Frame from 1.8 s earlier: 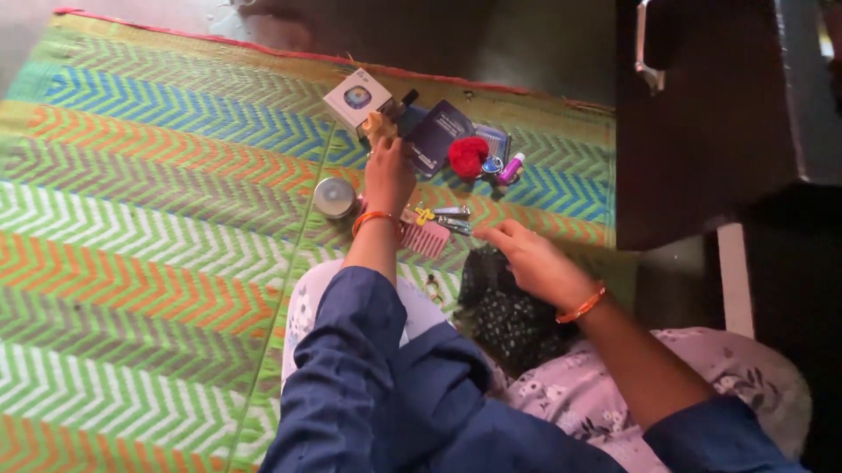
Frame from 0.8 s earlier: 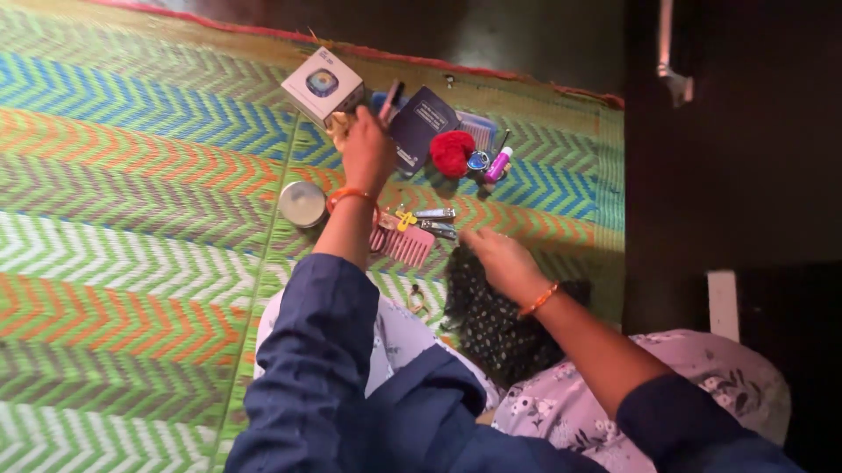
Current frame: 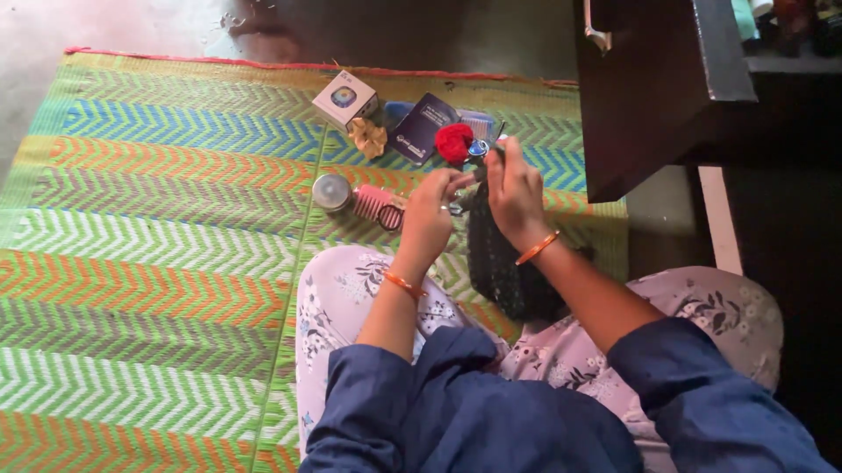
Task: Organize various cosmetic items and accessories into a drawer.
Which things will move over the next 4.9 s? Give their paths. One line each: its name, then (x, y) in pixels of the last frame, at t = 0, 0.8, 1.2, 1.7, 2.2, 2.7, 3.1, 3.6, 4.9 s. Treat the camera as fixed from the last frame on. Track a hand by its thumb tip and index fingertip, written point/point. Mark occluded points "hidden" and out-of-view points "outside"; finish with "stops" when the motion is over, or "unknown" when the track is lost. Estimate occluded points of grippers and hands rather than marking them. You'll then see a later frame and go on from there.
pink lip gloss tube with black cap: (470, 179) (465, 155) (456, 153) (465, 161) (467, 163) (466, 172) (472, 172) (467, 174) (446, 165)
dark patterned cloth: (510, 260) (484, 212) (472, 224) (476, 204) (489, 220) (495, 226) stops
left hand: (451, 188)/(461, 179) (446, 169)/(458, 176) (444, 171)/(451, 159) (451, 169)/(457, 163) (446, 179)/(459, 164) (444, 179)/(450, 174) (451, 180)/(459, 175) (448, 172)/(459, 171) (419, 145)/(446, 169)
right hand: (489, 156)/(493, 152) (496, 138)/(498, 126) (456, 182)/(447, 161) (489, 156)/(492, 128) (486, 152)/(491, 146) (503, 170)/(500, 163) (480, 171)/(481, 167) (480, 165)/(477, 167) (494, 165)/(491, 152)

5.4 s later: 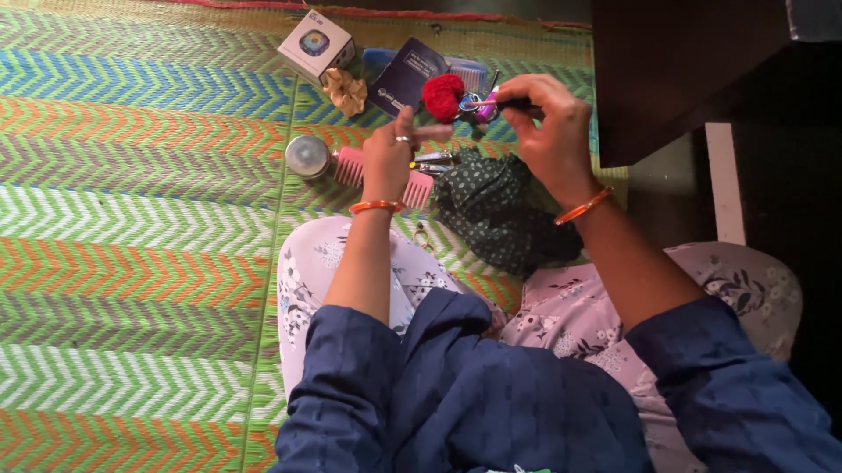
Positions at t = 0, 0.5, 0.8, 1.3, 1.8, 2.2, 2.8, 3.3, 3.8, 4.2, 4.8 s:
pink lip gloss tube with black cap: (432, 133) (441, 144) (444, 137) (445, 127) (477, 136) (476, 129) (489, 144) (505, 149) (491, 162) (516, 6) outside
left hand: (405, 105)/(426, 136) (431, 120)/(427, 137) (420, 112)/(424, 139) (410, 105)/(444, 125) (454, 129)/(446, 127) (453, 136)/(445, 119) (468, 143)/(474, 124) (480, 135)/(484, 133) (475, 149)/(469, 120) (472, 150)/(461, 118) (464, 143)/(462, 128)
right hand: (504, 111)/(500, 94) (495, 126)/(482, 119) (507, 118)/(497, 103) (501, 118)/(492, 105) (499, 114)/(500, 138) (498, 129)/(497, 121) (509, 140)/(507, 153) (527, 141)/(527, 149) (511, 158)/(507, 180) (536, 79)/(525, 78) (503, 155)/(501, 143)

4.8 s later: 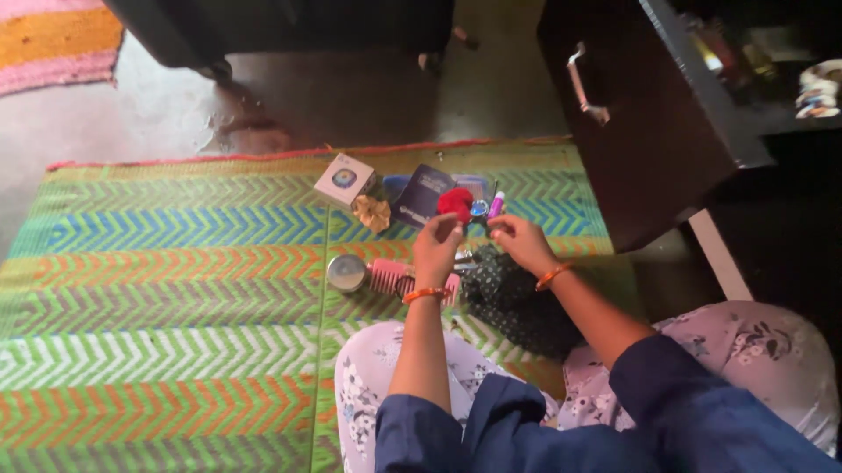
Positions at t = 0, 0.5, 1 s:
right hand: (494, 234)/(491, 224) (487, 224)/(484, 211) (490, 228)/(496, 206)

